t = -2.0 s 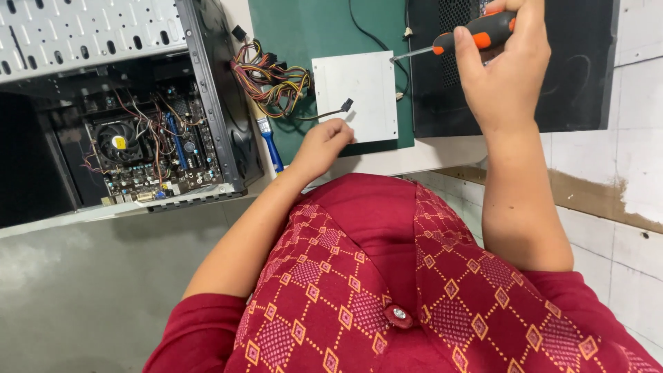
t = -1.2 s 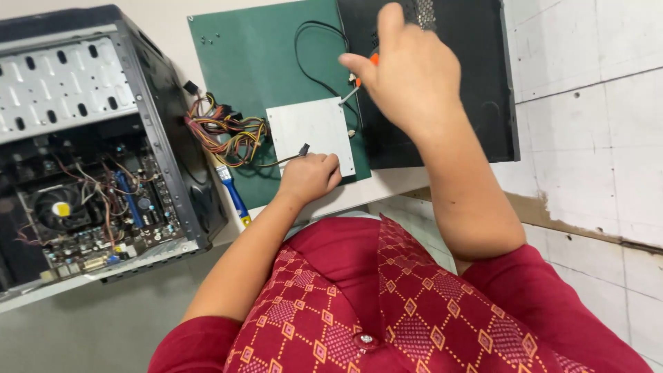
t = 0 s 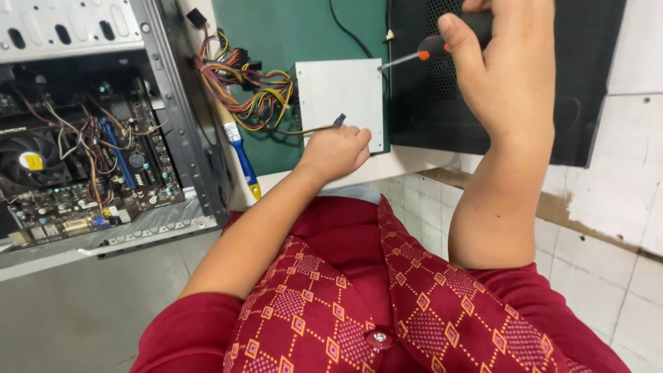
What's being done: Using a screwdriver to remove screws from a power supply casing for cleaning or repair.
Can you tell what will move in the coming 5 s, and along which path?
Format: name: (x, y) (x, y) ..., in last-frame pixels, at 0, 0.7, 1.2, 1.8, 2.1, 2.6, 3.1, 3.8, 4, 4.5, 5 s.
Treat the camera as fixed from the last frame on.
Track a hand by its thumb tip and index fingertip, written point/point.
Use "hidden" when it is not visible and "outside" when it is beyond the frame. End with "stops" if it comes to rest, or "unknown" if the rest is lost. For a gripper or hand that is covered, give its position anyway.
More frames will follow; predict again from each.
orange and black screwdriver: (439, 45) (470, 20) (469, 23) (469, 26) (477, 29) (487, 28) (456, 53) (487, 33) (479, 48) (486, 42) (456, 71)
right hand: (443, 20)/(469, 3) (476, 13)/outside unknown

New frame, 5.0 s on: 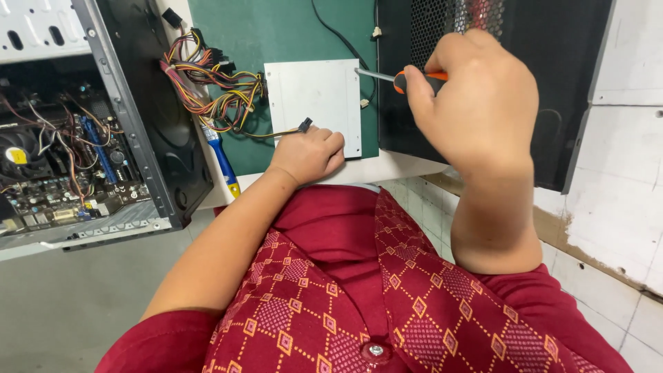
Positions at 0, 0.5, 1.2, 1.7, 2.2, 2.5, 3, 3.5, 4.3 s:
orange and black screwdriver: (414, 82) (391, 97) (389, 88) hidden hidden hidden hidden (396, 100) (403, 112)
left hand: (336, 146)/(331, 147) (337, 146)/(330, 146) (281, 1)/(279, 16) (226, 24)/(241, 22) (215, 16)/(245, 4) (213, 13)/outside outside outside (263, 68)/(257, 60)
right hand: (413, 72)/(439, 80) (392, 95)/(394, 102) (416, 93)/(395, 106) (326, 106)/(347, 100) (310, 104)/(335, 102) (313, 104)/(341, 103) (327, 97)/(351, 102) (369, 90)/(385, 99) (379, 103)/(392, 103)

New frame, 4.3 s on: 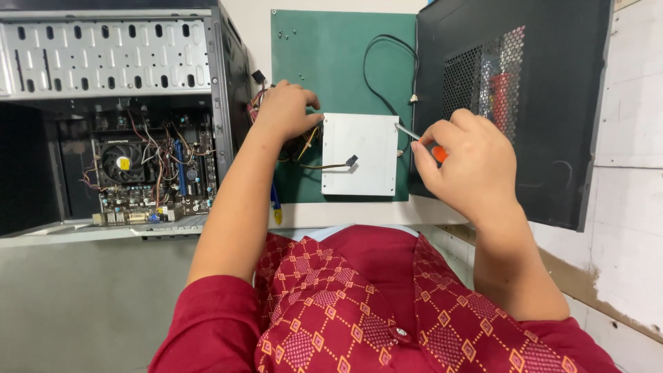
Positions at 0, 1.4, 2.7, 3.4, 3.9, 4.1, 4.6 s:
orange and black screwdriver: (436, 151) (419, 129) (365, 107) (362, 107) (364, 108) (363, 106) (344, 98)
left hand: (321, 116)/(316, 110) (326, 133)/(323, 115) (331, 133)/(325, 114) (331, 134)/(326, 116) (330, 134)/(326, 116) (332, 134)/(327, 115) (339, 116)/(346, 110)
right hand: (417, 143)/(428, 144) (419, 134)/(438, 113) (367, 106)/(391, 83) (365, 104)/(387, 84) (367, 105)/(391, 89) (364, 108)/(378, 91) (319, 110)/(332, 96)

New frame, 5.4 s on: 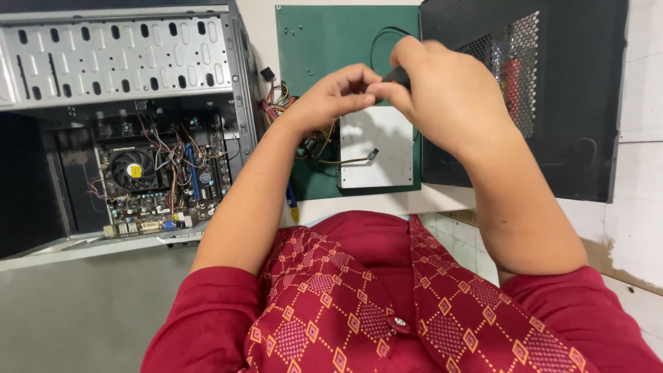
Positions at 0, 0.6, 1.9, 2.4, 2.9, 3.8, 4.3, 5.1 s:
orange and black screwdriver: (390, 82) (372, 93) (382, 95) (385, 103) (389, 92) (381, 86) (385, 76) (375, 97)
left hand: (373, 99)/(380, 91) (378, 114)/(367, 91) (378, 113)/(386, 95) (376, 111)/(378, 104) (374, 98)/(393, 94) (373, 106)/(377, 89) (374, 100)/(377, 86) (374, 110)/(378, 95)
right hand: (382, 86)/(403, 67) (378, 107)/(378, 84) (396, 102)/(393, 96) (388, 110)/(379, 95) (384, 102)/(395, 76) (385, 91)/(398, 75) (376, 79)/(394, 63) (386, 109)/(371, 104)

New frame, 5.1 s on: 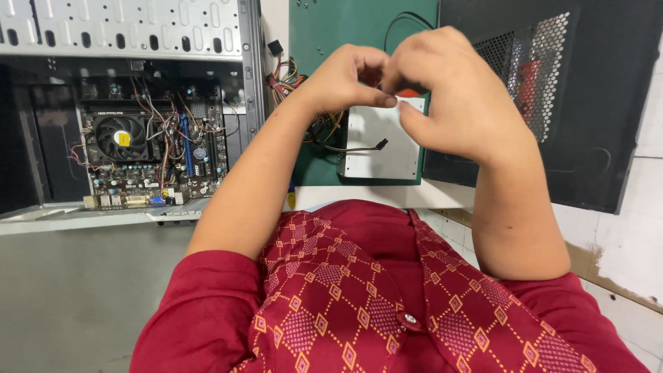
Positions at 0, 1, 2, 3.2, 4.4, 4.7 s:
orange and black screwdriver: (399, 87) (394, 73) (398, 83) (405, 80) (405, 79) (410, 74)
left hand: (394, 101)/(400, 85) (398, 96)/(389, 71) (399, 98)/(397, 83) (397, 91)/(407, 82) (399, 98)/(400, 77) (398, 96)/(403, 75)
right hand: (411, 101)/(397, 93) (400, 84)/(403, 60) (414, 98)/(401, 84) (429, 95)/(408, 80) (401, 85)/(414, 61) (405, 81)/(415, 50)

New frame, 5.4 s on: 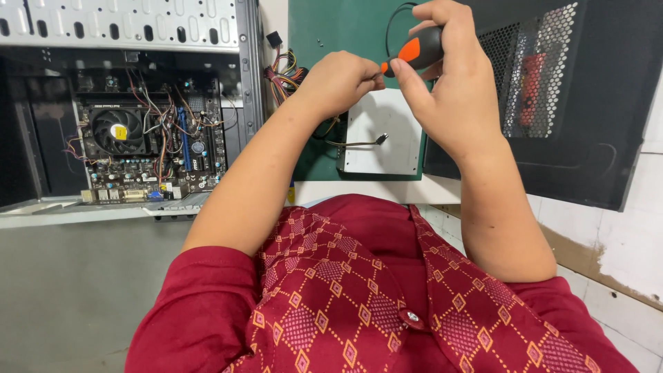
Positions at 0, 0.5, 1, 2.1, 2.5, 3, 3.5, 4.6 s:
orange and black screwdriver: (404, 56) (403, 59) (407, 62) (401, 81) (401, 68) (423, 58) (411, 69) (415, 88)
left hand: (373, 82)/(377, 91) (371, 83)/(376, 93) (378, 84)/(376, 94) (386, 94)/(373, 94) (401, 96)/(388, 88) (380, 107)/(361, 112) (360, 160)/(339, 153) (347, 156)/(349, 163)
right hand: (399, 64)/(418, 17) (397, 69)/(416, 29) (401, 73)/(424, 38) (423, 91)/(396, 88) (401, 61)/(420, 50) (410, 71)/(422, 37) (455, 73)/(428, 86) (430, 105)/(425, 99)

